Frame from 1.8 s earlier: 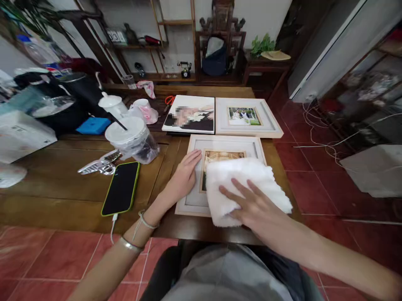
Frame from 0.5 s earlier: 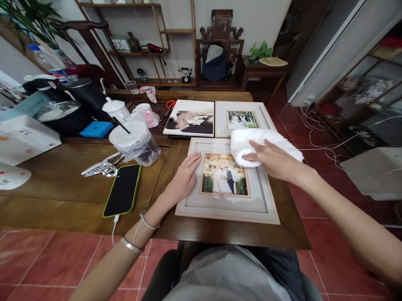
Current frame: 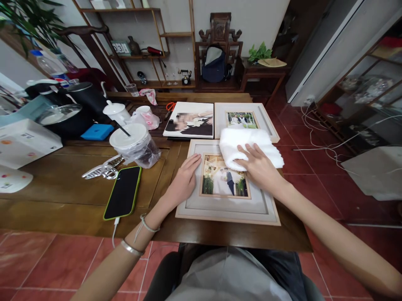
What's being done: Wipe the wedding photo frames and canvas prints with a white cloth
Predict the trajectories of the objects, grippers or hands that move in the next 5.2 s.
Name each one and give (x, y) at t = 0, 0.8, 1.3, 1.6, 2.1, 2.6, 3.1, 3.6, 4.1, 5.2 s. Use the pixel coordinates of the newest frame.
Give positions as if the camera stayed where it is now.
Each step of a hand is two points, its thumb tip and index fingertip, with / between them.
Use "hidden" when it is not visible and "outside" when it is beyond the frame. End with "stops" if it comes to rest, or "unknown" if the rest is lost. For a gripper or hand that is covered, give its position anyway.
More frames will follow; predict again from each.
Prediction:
white folded cloth: (249, 148) (264, 174) (251, 155) (255, 183) (237, 172) (247, 183) (268, 124) (246, 161) (254, 170) (266, 182)
right hand: (251, 166)/(233, 161) (294, 193)/(265, 188) (251, 174)/(233, 172) (264, 207)/(242, 209) (243, 196)/(220, 193) (251, 207)/(239, 214) (281, 152)/(271, 155) (248, 180)/(230, 175) (276, 194)/(250, 182) (276, 200)/(244, 200)

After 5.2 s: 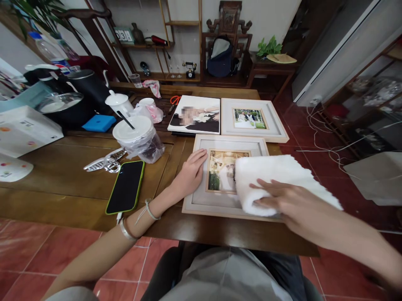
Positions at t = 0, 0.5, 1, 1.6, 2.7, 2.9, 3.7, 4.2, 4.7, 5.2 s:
white folded cloth: (278, 184) (229, 120) (244, 142) (284, 107) (261, 146) (259, 137) (255, 205) (246, 141) (253, 207) (236, 186)
right hand: (287, 204)/(252, 202) (231, 146)/(218, 144) (255, 157)/(228, 151) (288, 142)/(271, 132) (275, 170)/(254, 153) (262, 152)/(244, 139) (264, 234)/(230, 221) (249, 159)/(226, 152) (271, 231)/(235, 230) (226, 214)/(219, 211)

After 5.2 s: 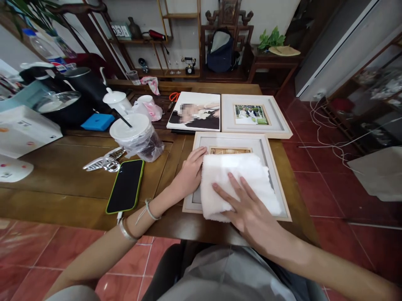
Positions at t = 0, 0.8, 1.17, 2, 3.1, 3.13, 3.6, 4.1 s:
white folded cloth: (237, 185) (291, 156) (275, 171) (240, 156) (220, 187) (221, 187) (273, 181) (271, 94)
left hand: (202, 165)/(213, 154) (199, 166)/(212, 153) (199, 165)/(212, 152) (205, 159)/(211, 151) (203, 167)/(207, 149) (203, 167)/(207, 149) (211, 168)/(213, 154) (211, 169)/(213, 152)
right hand: (227, 213)/(220, 211) (314, 181)/(289, 177) (265, 197)/(250, 186) (226, 178)/(212, 168) (202, 217)/(197, 209) (202, 216)/(197, 209) (279, 212)/(252, 210) (264, 141)/(255, 142)

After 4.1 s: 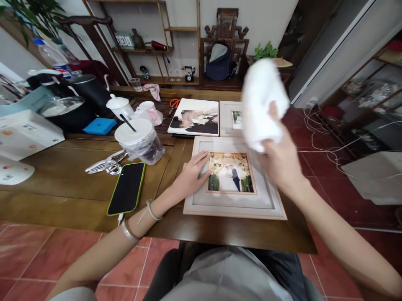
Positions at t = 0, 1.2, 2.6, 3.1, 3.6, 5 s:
white folded cloth: (263, 104) (294, 113) (251, 144) (261, 204) (256, 137) (259, 181)
right hand: (258, 145)/(251, 146) (292, 144)/(278, 134) (260, 159)/(237, 152) (283, 234)/(241, 222) (262, 159)/(239, 151) (247, 212)/(243, 213)

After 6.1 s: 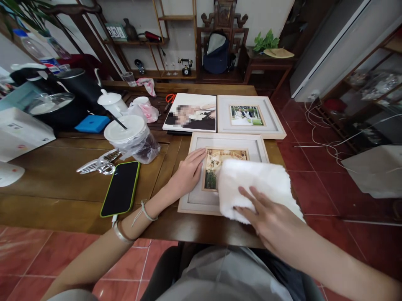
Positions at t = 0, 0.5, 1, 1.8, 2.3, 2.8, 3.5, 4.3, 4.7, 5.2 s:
white folded cloth: (258, 191) (249, 103) (235, 138) (227, 187) (265, 187) (286, 111) (259, 199) (246, 160) (242, 197) (243, 145)
right hand: (261, 219)/(235, 204) (252, 148)/(233, 137) (246, 154)/(224, 143) (211, 211)/(200, 203) (256, 211)/(239, 211) (276, 153)/(271, 157) (265, 226)/(233, 214) (251, 177)/(225, 173) (259, 223)/(222, 213) (245, 162)/(222, 156)

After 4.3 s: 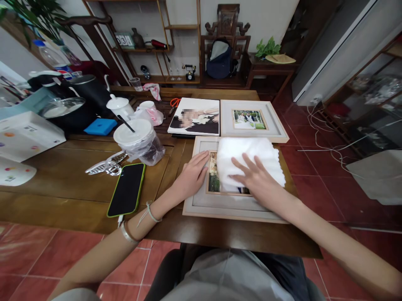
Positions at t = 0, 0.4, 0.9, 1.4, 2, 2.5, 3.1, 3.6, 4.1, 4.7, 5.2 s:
white folded cloth: (249, 163) (245, 199) (245, 148) (247, 213) (259, 156) (260, 192) (250, 163) (256, 176) (245, 185) (290, 158) (249, 174)
right hand: (254, 180)/(228, 175) (262, 225)/(226, 215) (248, 165)/(224, 159) (274, 238)/(229, 231) (262, 177)/(239, 167) (273, 222)/(241, 206) (262, 187)/(237, 173) (274, 203)/(250, 190) (234, 213)/(227, 212) (305, 182)/(280, 173) (244, 196)/(228, 191)

